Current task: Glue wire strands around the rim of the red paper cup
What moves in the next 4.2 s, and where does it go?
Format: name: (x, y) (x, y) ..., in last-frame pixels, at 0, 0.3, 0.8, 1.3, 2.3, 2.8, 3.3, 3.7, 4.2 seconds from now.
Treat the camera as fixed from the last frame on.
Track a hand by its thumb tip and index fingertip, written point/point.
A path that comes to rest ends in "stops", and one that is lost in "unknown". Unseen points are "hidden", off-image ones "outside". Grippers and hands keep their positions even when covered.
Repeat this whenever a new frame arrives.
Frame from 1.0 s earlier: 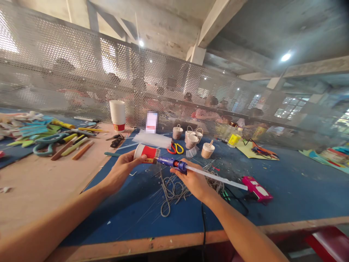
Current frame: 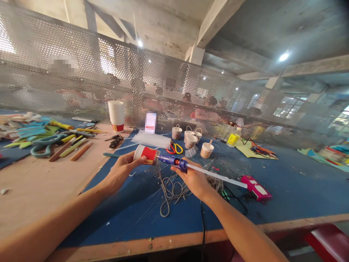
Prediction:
red and white paper cup: (146, 155) (146, 155) (147, 155) (145, 154) (147, 154) (150, 158) (152, 161) stops
blue hot glue gun: (177, 163) (177, 162) (178, 161) (184, 152) hidden hidden hidden hidden hidden
left hand: (147, 157)/(151, 155) (147, 157)/(152, 155) (148, 158)/(152, 155) (146, 155)/(149, 155) (146, 154)/(149, 154) (150, 159)/(153, 158) (152, 162)/(154, 162) stops
right hand: (173, 167)/(179, 170) (174, 166)/(179, 168) (174, 166)/(179, 167) (179, 158)/(181, 161) (172, 162)/(174, 162) (164, 156)/(165, 160) (163, 153)/(164, 155) (166, 153)/(167, 157) (167, 154)/(168, 158)

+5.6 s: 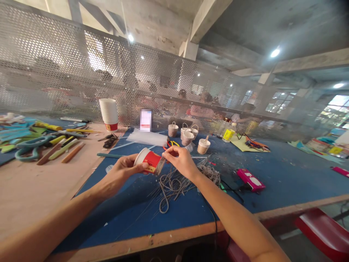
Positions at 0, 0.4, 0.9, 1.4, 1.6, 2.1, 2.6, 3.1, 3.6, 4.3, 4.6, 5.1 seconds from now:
red and white paper cup: (150, 162) (150, 161) (151, 162) (147, 154) (147, 154) (146, 160) (142, 155) (138, 150) stops
blue hot glue gun: hidden hidden hidden hidden hidden hidden hidden (180, 162) (178, 162) (185, 137) (176, 149) (169, 158)
left hand: (150, 164)/(152, 165) (149, 164)/(152, 165) (150, 166)/(154, 164) (144, 158)/(149, 157) (145, 159)/(149, 157) (143, 155)/(149, 156) (142, 155)/(146, 155) (138, 152)/(142, 151) stops
right hand: (163, 154)/(164, 157) (162, 155)/(165, 158) (159, 156)/(164, 160) (165, 149)/(162, 150) (158, 159)/(161, 152) (159, 161)/(158, 157) (161, 160)/(158, 160) (182, 150)/(181, 148) (177, 162)/(184, 165) (182, 145)/(182, 146) (170, 158)/(168, 155) (164, 167)/(168, 167)

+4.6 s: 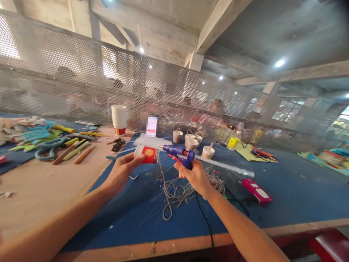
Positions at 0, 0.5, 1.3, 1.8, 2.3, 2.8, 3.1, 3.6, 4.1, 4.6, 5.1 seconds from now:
blue hot glue gun: (182, 155) (174, 164) stops
right hand: (176, 163)/(174, 161) (169, 173)/(173, 173) (169, 172)/(175, 172) stops

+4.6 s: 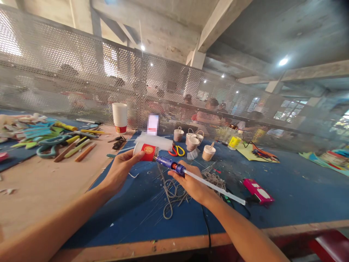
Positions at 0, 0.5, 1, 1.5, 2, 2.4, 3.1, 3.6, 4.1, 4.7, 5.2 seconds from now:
red and white paper cup: (146, 152) (147, 153) (147, 154) (147, 154) (147, 154) (148, 154) (150, 154) (155, 162) (156, 164) stops
blue hot glue gun: (173, 165) (175, 164) (176, 163) (188, 149) (184, 156) (180, 162) (182, 165) stops
left hand: (145, 152)/(149, 155) (147, 154)/(150, 156) (147, 155)/(150, 157) (147, 154)/(150, 155) (146, 154)/(149, 153) (147, 154)/(150, 155) (148, 155)/(152, 156) (154, 162)/(158, 164) (155, 164)/(159, 166) (155, 164)/(158, 168) (156, 164)/(161, 164)
right hand: (169, 172)/(177, 174) (170, 170)/(177, 172) (171, 169)/(177, 170) (182, 157)/(186, 160) (181, 159)/(181, 163) (180, 165)/(186, 166) (160, 169)/(162, 168) (169, 161)/(169, 163) stops

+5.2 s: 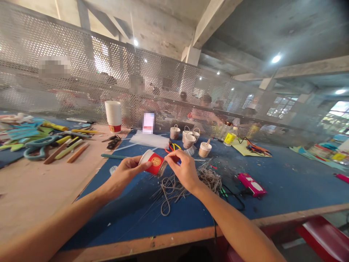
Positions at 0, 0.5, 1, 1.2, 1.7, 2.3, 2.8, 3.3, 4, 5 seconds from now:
red and white paper cup: (153, 163) (154, 164) (154, 167) (155, 167) (155, 165) (152, 169) (153, 169) (150, 163) (145, 157) (143, 155)
blue hot glue gun: (178, 163) hidden hidden hidden hidden hidden hidden hidden (178, 164) (178, 151)
left hand: (152, 163)/(158, 162) (152, 165)/(157, 164) (155, 169)/(158, 169) (155, 170)/(158, 171) (152, 163)/(157, 164) (153, 163)/(156, 166) (154, 166)/(157, 168) (152, 161)/(155, 162) (146, 156)/(148, 154) (145, 155)/(147, 153)
right hand: (167, 157)/(167, 160) (166, 158)/(167, 162) (165, 162)/(168, 165) (164, 162)/(168, 165) (167, 156)/(166, 160) (163, 160)/(163, 164) (163, 162)/(165, 165) (167, 158)/(165, 162) (175, 168)/(186, 169) (174, 154)/(174, 155)

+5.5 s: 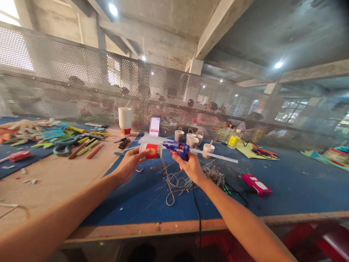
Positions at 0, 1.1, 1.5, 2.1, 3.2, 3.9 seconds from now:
blue hot glue gun: (179, 149) (175, 154) stops

